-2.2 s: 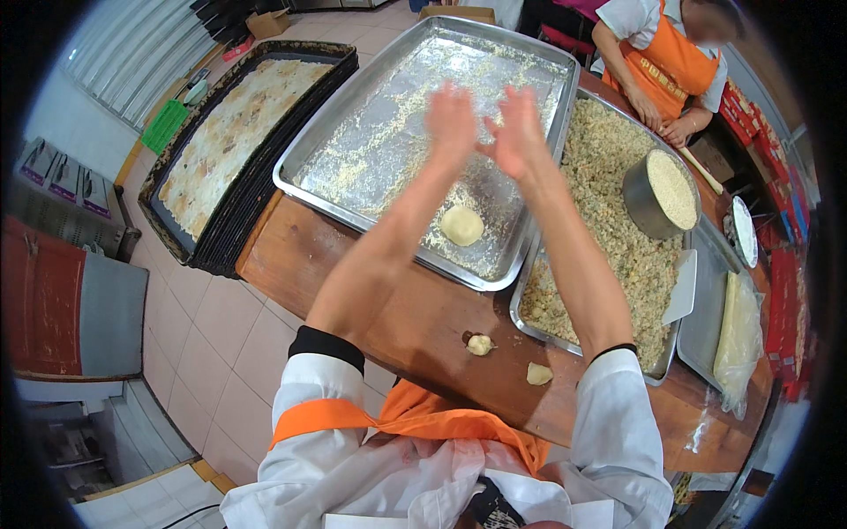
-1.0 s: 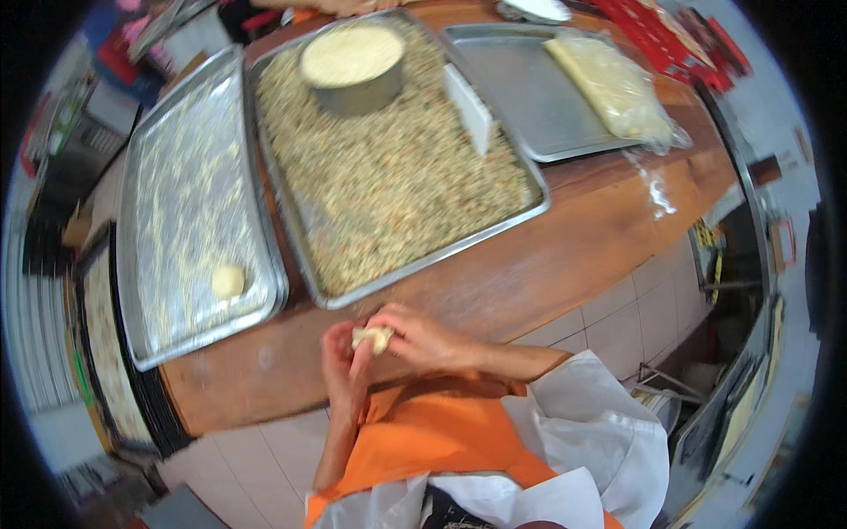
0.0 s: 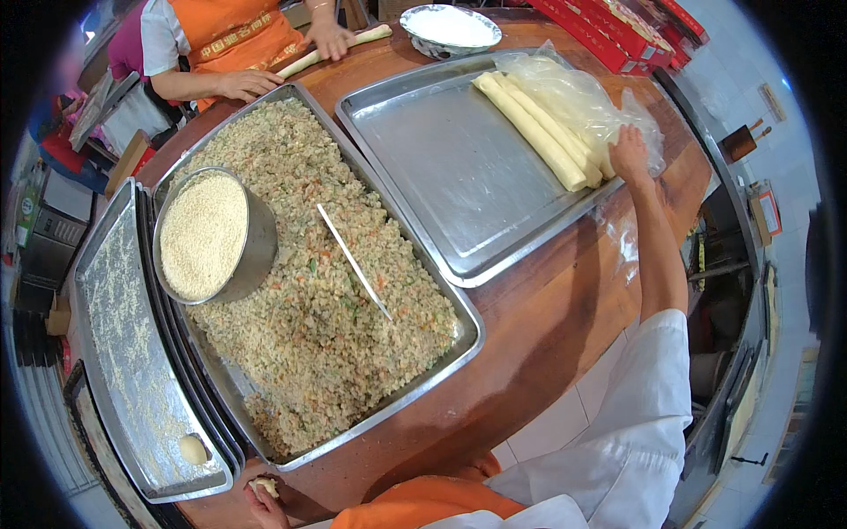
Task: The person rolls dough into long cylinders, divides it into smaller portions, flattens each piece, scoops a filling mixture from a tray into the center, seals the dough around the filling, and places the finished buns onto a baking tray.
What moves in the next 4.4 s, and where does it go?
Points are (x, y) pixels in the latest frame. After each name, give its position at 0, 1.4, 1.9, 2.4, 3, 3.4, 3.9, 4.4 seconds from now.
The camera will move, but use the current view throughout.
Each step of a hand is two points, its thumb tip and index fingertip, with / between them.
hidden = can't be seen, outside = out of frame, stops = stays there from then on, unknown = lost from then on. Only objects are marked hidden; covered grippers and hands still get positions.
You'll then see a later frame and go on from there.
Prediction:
long dough log: (532, 132) hidden (424, 450) (399, 486) (363, 477) (388, 470) (391, 447) (386, 475)
clear plastic bag: (582, 106) (601, 162) stops
left hand: (258, 484)/(251, 472) (366, 482)/(329, 469) (361, 477)/(349, 458) (392, 475)/(334, 450) (272, 494)/(279, 485) (342, 476)/(313, 466) (325, 480)/(302, 469) (384, 477)/(364, 463)

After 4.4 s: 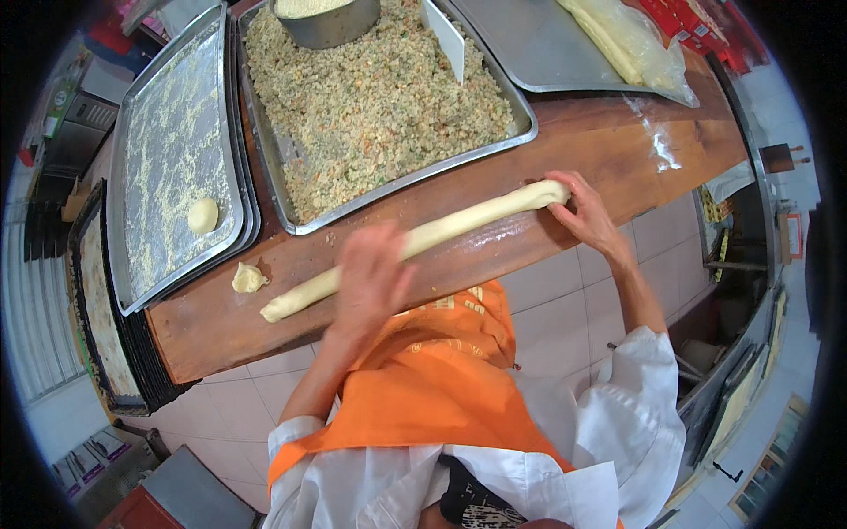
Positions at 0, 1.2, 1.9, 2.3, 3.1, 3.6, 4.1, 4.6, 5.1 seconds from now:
long dough log: (423, 238) (485, 222) (456, 215) (446, 242) (400, 265) (399, 265) (403, 264) (401, 269) (420, 264)
dough lump (bun): (247, 278) (247, 278) (247, 278) (247, 278) (247, 278) (236, 311) (207, 331) (207, 331) (239, 329)
left hand: (410, 272)/(398, 234) (452, 257)/(427, 207) (379, 260)/(370, 233) (317, 298)/(321, 270) (271, 308)/(253, 292) (242, 298)/(226, 293) (297, 291)/(285, 290) (238, 280)/(231, 278) (271, 305)/(261, 308)
right hand: (555, 207)/(552, 176) (584, 165)/(583, 151) (477, 206)/(479, 166) (536, 190)/(532, 169) (325, 311)/(300, 289) (308, 311)/(294, 290) (302, 311)/(284, 294) (312, 333)/(285, 317) (307, 295)/(286, 275)

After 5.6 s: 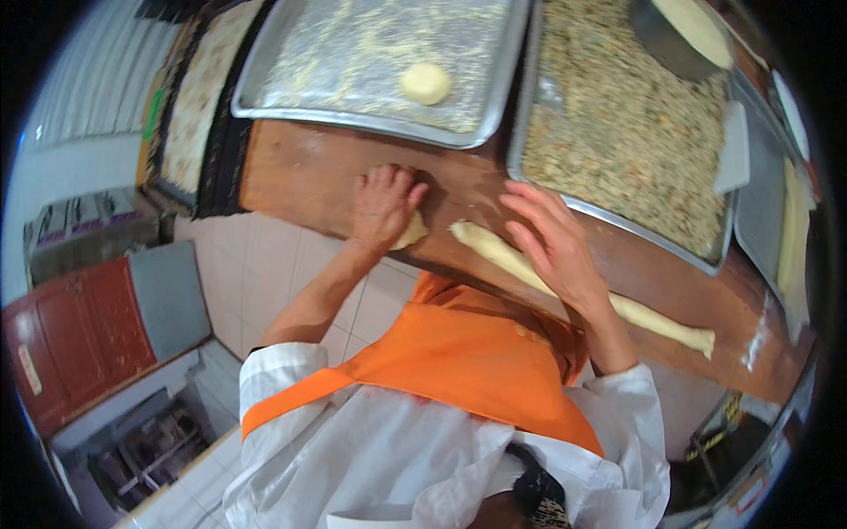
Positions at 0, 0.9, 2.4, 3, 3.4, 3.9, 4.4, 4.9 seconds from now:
dough lump (bun): (408, 230) (402, 218) (498, 166) (561, 107) (567, 94) (631, 133) (642, 115) (650, 108)
portion of filling: hidden hidden (593, 159) (623, 115) (598, 110) (601, 119) (605, 130) (605, 127)
left hand: (423, 186)/(410, 174) (466, 177)/(465, 166) (507, 156)/(530, 154) (540, 99)/(558, 87) (530, 77)/(556, 67) (602, 110)/(622, 94) (582, 68)/(616, 91) (590, 82)/(613, 86)
right hand: (516, 227)/(510, 199) (562, 115)/(553, 96) (583, 155)/(592, 152) (621, 73)/(611, 106) (608, 129)/(617, 81) (598, 151)/(595, 129) (601, 145)/(613, 118) (615, 145)/(621, 118)

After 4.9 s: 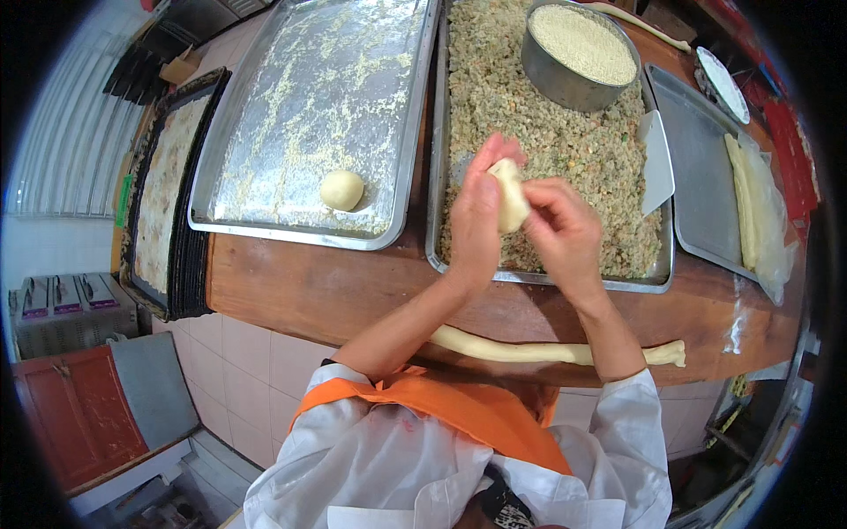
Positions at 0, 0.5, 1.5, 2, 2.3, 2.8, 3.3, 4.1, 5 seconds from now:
dough lump (bun): (507, 194) (506, 197) (510, 289) (481, 277) (473, 299) (466, 299) (458, 303) (455, 326) (437, 327)
left hand: (476, 163)/(507, 154) (488, 161)/(510, 164) (521, 267)/(537, 226) (475, 283)/(478, 229) (451, 283)/(483, 259) (444, 306)/(480, 265) (448, 302)/(480, 267) (465, 345)/(468, 273) (460, 360)/(430, 272)
right hand: (519, 214)/(520, 185) (499, 193)/(513, 142) (493, 287)/(464, 232) (462, 268)/(475, 246) (439, 301)/(446, 280) (461, 287)/(469, 274) (446, 309)/(470, 281) (483, 307)/(434, 294) (454, 283)/(423, 319)

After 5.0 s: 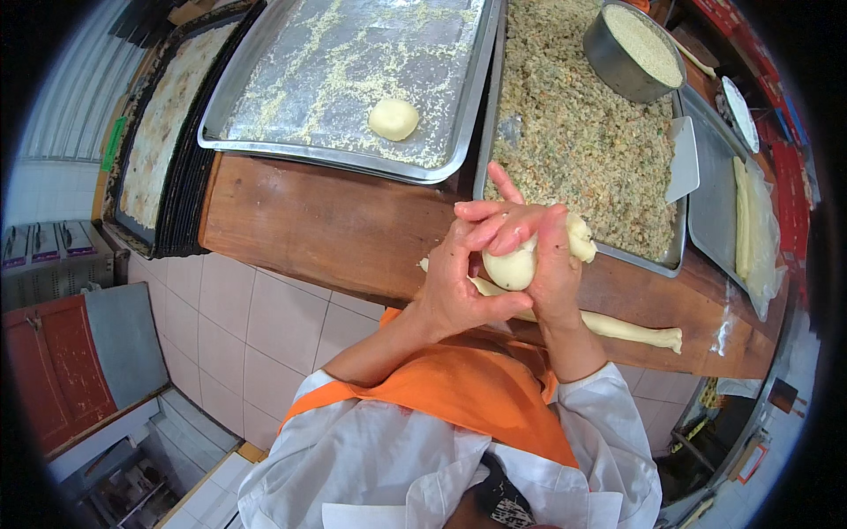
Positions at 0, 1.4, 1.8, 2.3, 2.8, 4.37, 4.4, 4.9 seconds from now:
dough lump (bun): (511, 262) (450, 230) (448, 250) (440, 258) (438, 244) (351, 194) (319, 147) (327, 108)
small dough scrap: hidden (473, 197) (477, 239) (470, 243) (467, 263) (508, 255) (506, 255) (513, 244)
left hand: (529, 301)/(503, 207) (423, 232)/(433, 190) (413, 226)/(454, 225) (426, 246)/(448, 241) (445, 252)/(439, 221) (355, 198)/(333, 164) (339, 170)/(312, 136) (323, 100)/(310, 81)
right hand: (545, 214)/(497, 252) (465, 215)/(459, 180) (476, 255)/(466, 229) (464, 260)/(460, 236) (469, 265)/(461, 256) (498, 262)/(508, 251) (498, 262)/(508, 251) (505, 251)/(512, 233)

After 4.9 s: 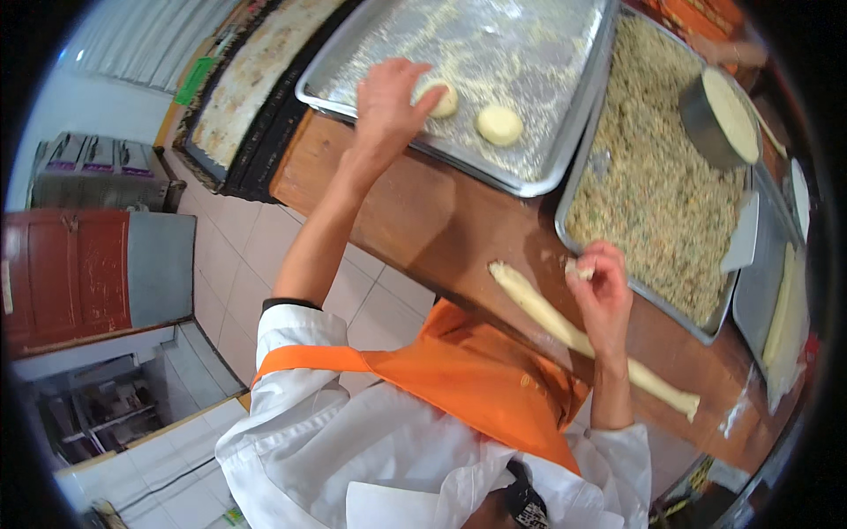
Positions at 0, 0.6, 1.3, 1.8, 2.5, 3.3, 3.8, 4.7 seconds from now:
long dough log: (582, 344) (595, 348) (611, 353) (629, 364) (620, 358) stops
dough piece: hidden hidden (525, 285) (543, 309) (523, 294) (502, 280) (503, 276) (545, 254)
left hand: (436, 89)/(426, 68) (502, 296)/(517, 280) (529, 288)/(537, 263) (553, 306)/(558, 297) (512, 293)/(530, 251) (521, 287)/(532, 246) (520, 287)/(532, 242) (537, 230)/(567, 244)
right hand: (570, 275)/(582, 261) (546, 304)/(558, 276) (538, 304)/(547, 274) (540, 333)/(531, 315) (632, 203)/(656, 169) (590, 219)/(595, 215) (583, 221)/(586, 208) (608, 233)/(617, 225)

